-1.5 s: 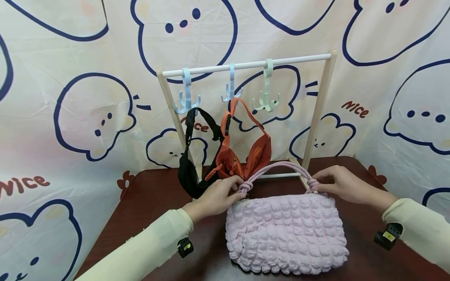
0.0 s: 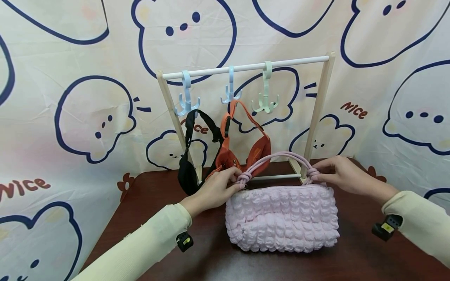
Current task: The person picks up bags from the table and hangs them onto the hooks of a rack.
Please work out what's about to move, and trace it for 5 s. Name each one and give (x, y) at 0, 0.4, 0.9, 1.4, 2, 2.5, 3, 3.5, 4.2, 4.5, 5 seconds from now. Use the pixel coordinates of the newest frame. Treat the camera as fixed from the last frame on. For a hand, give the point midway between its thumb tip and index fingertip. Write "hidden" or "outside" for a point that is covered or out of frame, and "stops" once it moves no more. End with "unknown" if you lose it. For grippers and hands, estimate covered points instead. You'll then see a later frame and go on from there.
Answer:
pink quilted handbag: (282, 217) (281, 212) (280, 204) (280, 199) (279, 195) (278, 193) (277, 191) (277, 188) (275, 184) (276, 183) (275, 179)
left hand: (239, 182) (239, 179) (239, 175) (239, 172) (239, 167) (238, 165) (237, 163) (236, 161) (235, 157) (234, 156) (236, 151)
right hand: (306, 175) (306, 172) (306, 168) (305, 163) (306, 159) (304, 157) (304, 155) (304, 151) (303, 146) (303, 144) (303, 140)

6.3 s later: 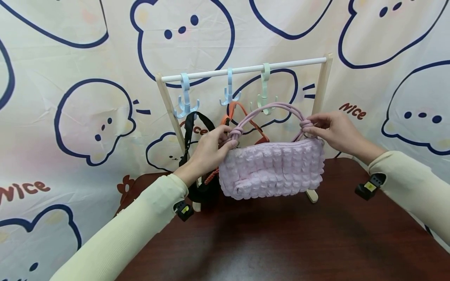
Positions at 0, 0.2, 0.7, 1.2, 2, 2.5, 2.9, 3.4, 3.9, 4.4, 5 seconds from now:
pink quilted handbag: (272, 169) (271, 167) (269, 165) (267, 166) (266, 165) (266, 166) (265, 169) (265, 172) (265, 173) stops
left hand: (232, 138) (231, 136) (232, 133) (232, 133) (231, 132) (232, 134) (232, 136) (233, 139) (234, 142) (236, 146) (239, 148)
right hand: (301, 127) (300, 126) (296, 123) (292, 125) (290, 125) (290, 127) (290, 130) (289, 133) (289, 136) (287, 138) (286, 139)

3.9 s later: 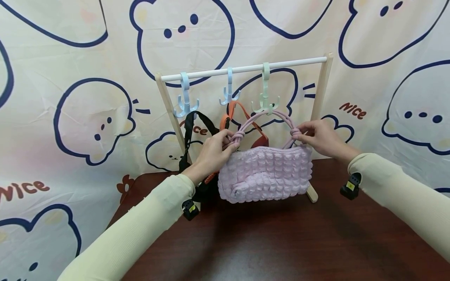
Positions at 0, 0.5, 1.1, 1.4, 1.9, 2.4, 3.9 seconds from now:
left hand: (234, 141) (236, 145) (238, 148) (240, 149) (242, 150) stops

